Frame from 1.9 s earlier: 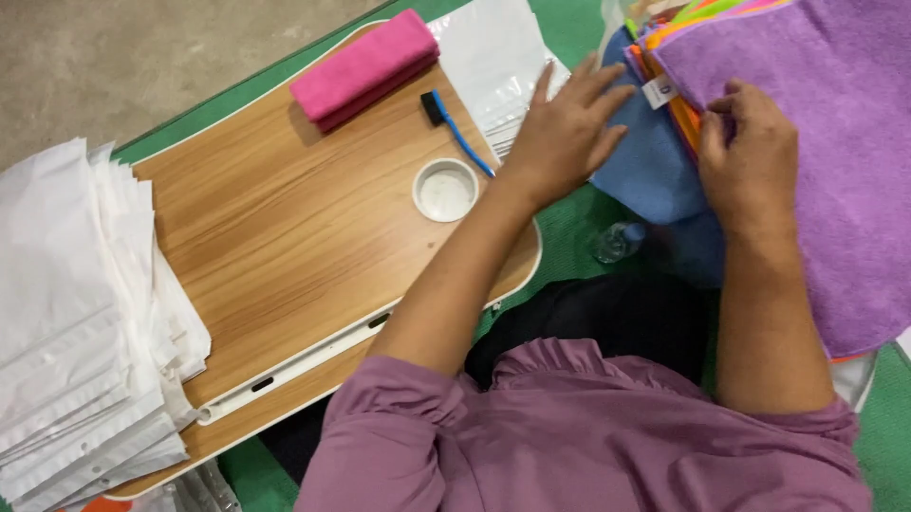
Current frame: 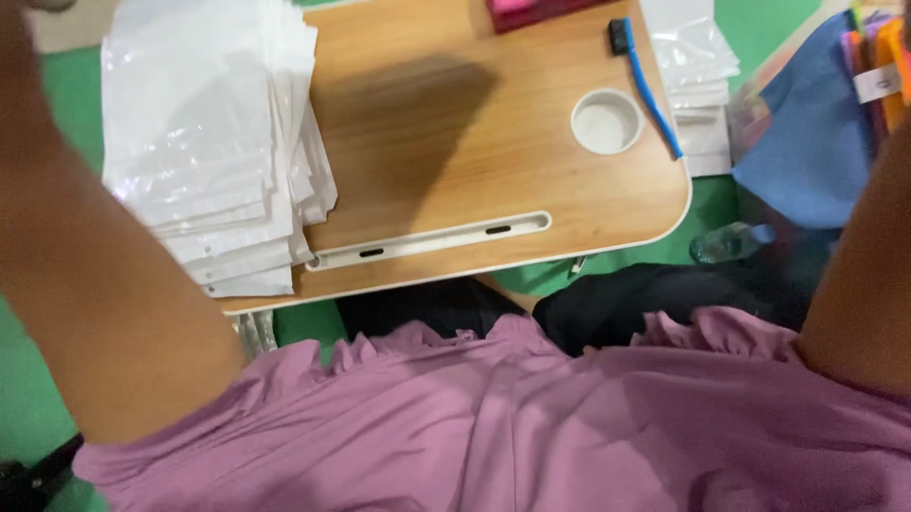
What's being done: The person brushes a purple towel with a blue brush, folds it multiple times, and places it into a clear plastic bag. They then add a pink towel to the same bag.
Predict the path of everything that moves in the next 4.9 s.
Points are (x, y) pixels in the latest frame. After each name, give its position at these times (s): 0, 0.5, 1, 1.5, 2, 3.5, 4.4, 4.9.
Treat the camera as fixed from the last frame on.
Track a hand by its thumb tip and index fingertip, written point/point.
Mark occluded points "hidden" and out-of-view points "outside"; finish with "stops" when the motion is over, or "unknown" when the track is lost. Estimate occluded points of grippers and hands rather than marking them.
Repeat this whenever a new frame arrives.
blue brush with black bristles: (645, 88) (645, 88) (683, 87) (657, 106) (632, 111) (447, 182) (548, 78) (486, 182)

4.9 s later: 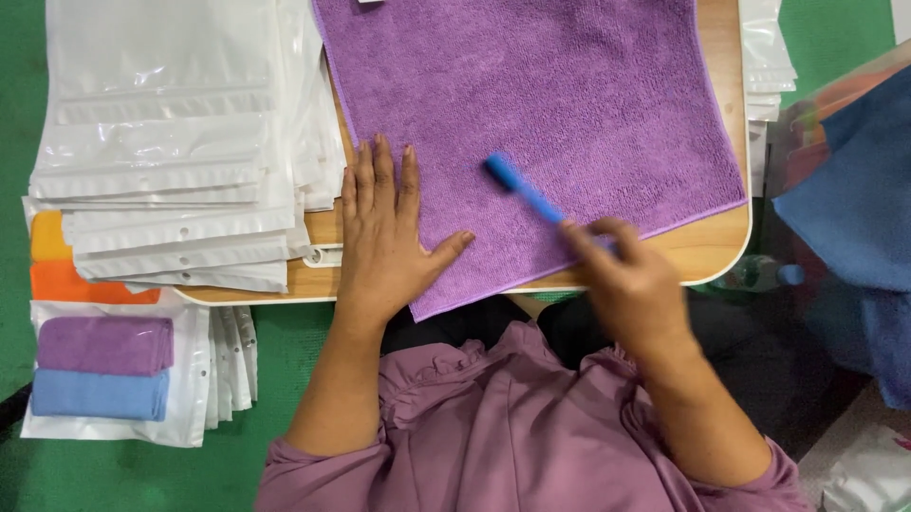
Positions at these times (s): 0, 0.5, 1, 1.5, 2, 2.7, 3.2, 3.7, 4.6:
purple microfiber towel: (527, 121) (532, 125) (533, 133) (538, 140) (536, 141) (533, 128) (531, 118) (530, 118) (562, 151)
blue brush with black bristles: (535, 199) (526, 243) (686, 184) (760, 197) (640, 252) (606, 159) (761, 151) (752, 144) (528, 231)
left hand: (472, 235)/(411, 146) (485, 263)/(420, 149) (487, 263)/(425, 148) (486, 264)/(429, 149) (485, 266)/(429, 150) (484, 266)/(428, 151) (461, 328)/(448, 213) (419, 301)/(446, 255) (470, 251)/(432, 167)
right hand: (595, 253)/(572, 224) (611, 283)/(572, 262) (724, 268)/(706, 229) (776, 273)/(768, 232) (695, 315)/(676, 283) (655, 224)/(636, 190) (747, 199)/(758, 186) (742, 187)/(749, 189) (599, 268)/(580, 244)

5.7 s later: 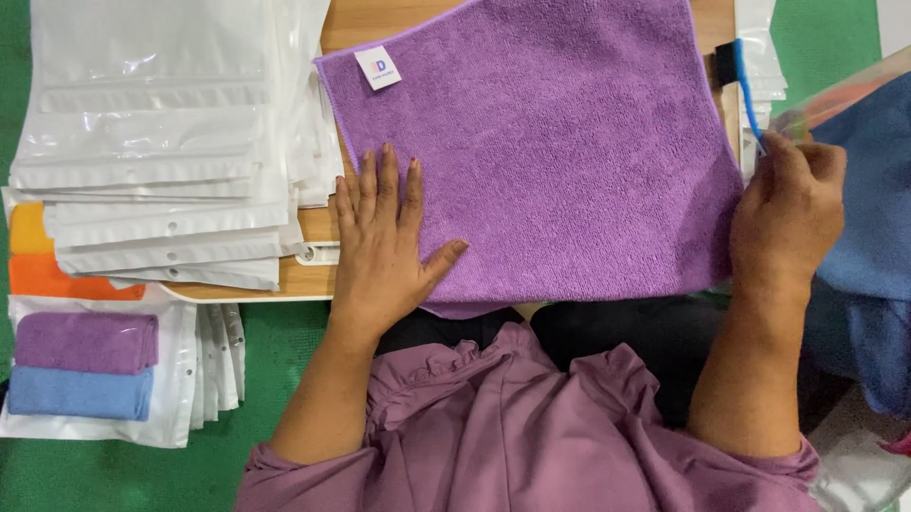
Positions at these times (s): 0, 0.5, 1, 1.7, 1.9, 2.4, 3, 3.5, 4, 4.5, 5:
blue brush with black bristles: (749, 102) (587, 120) (466, 174) (515, 36) (440, 116) (482, 163) (524, 187) (565, 184) (676, 148) (750, 132) (680, 104)
right hand: (758, 169)/(752, 135) (632, 166)/(617, 147) (543, 210)/(512, 188) (571, 98)/(545, 72) (517, 149)/(487, 122) (563, 203)/(526, 178) (601, 231)/(571, 206) (647, 236)/(617, 208) (718, 224)/(698, 192) (765, 208)/(756, 170) (708, 167)/(697, 137)

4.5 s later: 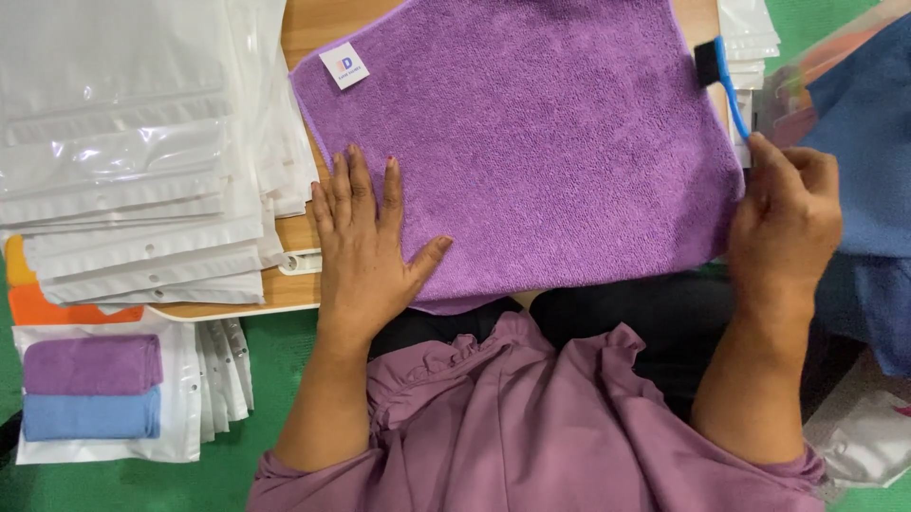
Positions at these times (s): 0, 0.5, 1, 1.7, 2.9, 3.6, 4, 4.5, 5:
purple microfiber towel: (521, 145) (524, 143) (530, 150) (528, 168) (533, 168) (549, 178) (540, 177) (545, 179) (551, 196)
blue brush with black bristles: (732, 100) (656, 76) (597, 155) (621, 123) (667, 38) (815, 165) (818, 225) (867, 232) (870, 281)
left hand: (451, 238)/(393, 156) (449, 239)/(396, 160) (453, 256)/(412, 179) (468, 242)/(433, 168) (472, 246)/(435, 171) (481, 352)/(496, 346) (481, 343)/(485, 343) (487, 350)/(491, 349) (487, 363)/(507, 365)
right hand: (753, 178)/(741, 139) (691, 140)/(677, 110) (652, 218)/(631, 190) (673, 180)/(655, 157) (702, 109)/(684, 66) (804, 217)/(808, 214) (741, 273)/(776, 283) (764, 274)/(803, 294) (780, 291)/(830, 303)

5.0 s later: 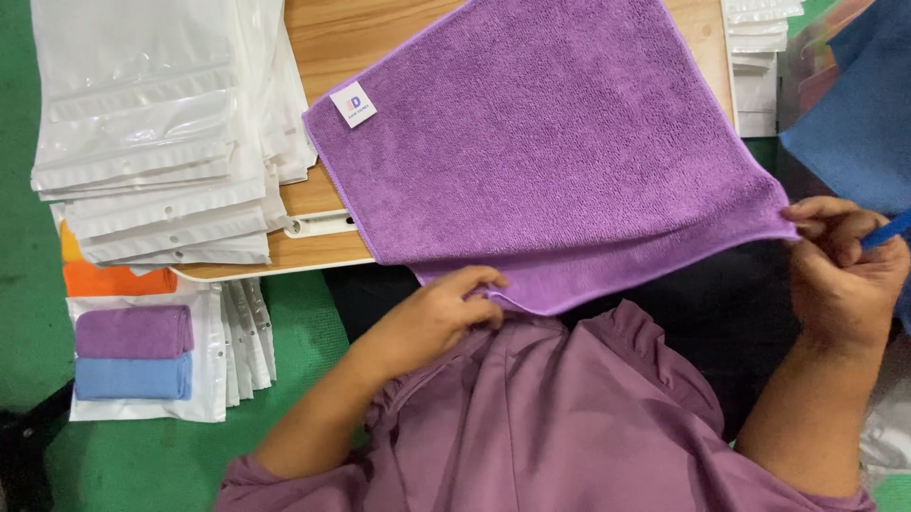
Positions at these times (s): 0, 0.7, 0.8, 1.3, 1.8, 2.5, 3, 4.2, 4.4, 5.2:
purple microfiber towel: (544, 154) (556, 161) (561, 155) (546, 135) (541, 140) (544, 134) (552, 108) (533, 96) (532, 95) (522, 96)
blue brush with black bristles: (888, 230) (814, 74) (803, 51) outside outside outside outside (496, 110) (552, 75) (696, 40)
left hand: (478, 317)/(498, 319) (375, 234)/(369, 215) (362, 189)/(360, 167) (350, 111)/(358, 97) (371, 127)/(363, 115) (374, 125)/(368, 121) (322, 121)/(306, 107) (438, 151)/(418, 98) stops
right hand: (791, 248)/(843, 257) (885, 157)/(891, 186) (871, 92)/(887, 91) outside outside outside outside (566, 158)/(537, 131) (597, 139)/(576, 109) (710, 127)/(698, 77)

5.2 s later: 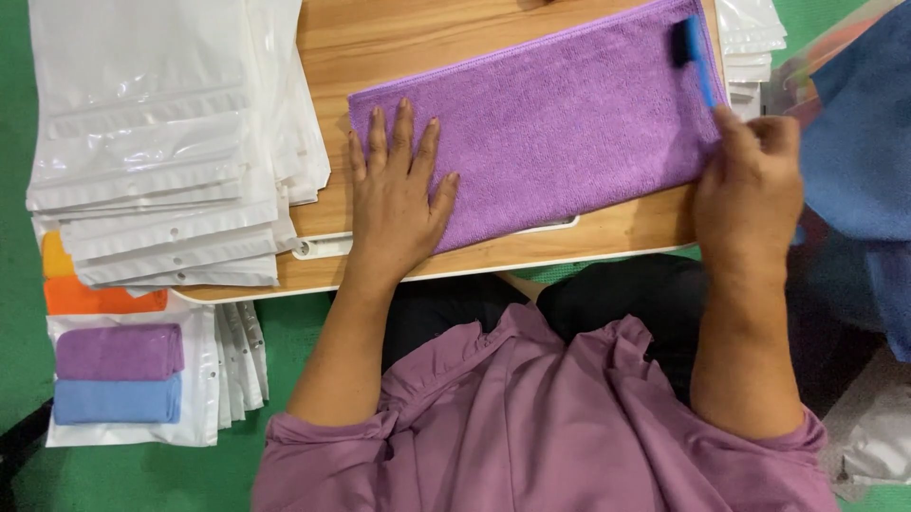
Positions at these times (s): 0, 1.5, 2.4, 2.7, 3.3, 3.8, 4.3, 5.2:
purple microfiber towel: (538, 125) (550, 131) (545, 130) (546, 128) (544, 123) (542, 141) (542, 134) (537, 146)
blue brush with black bristles: (703, 77) (523, 230) (721, 184) (605, 175) (751, 41) outside outside (705, 71)
left hand: (455, 174)/(435, 121) (454, 172)/(430, 112) (458, 174)/(437, 119) (459, 175)/(437, 120) (454, 175)/(434, 121) (363, 110)/(362, 96) (355, 110)/(367, 99) (416, 232)/(402, 197)
right hand: (716, 159)/(705, 111) (607, 284)/(571, 250) (752, 253)/(741, 218) (663, 240)/(645, 205) (775, 102)/(769, 57) (687, 21)/outside (713, 5)/outside (729, 159)/(717, 109)

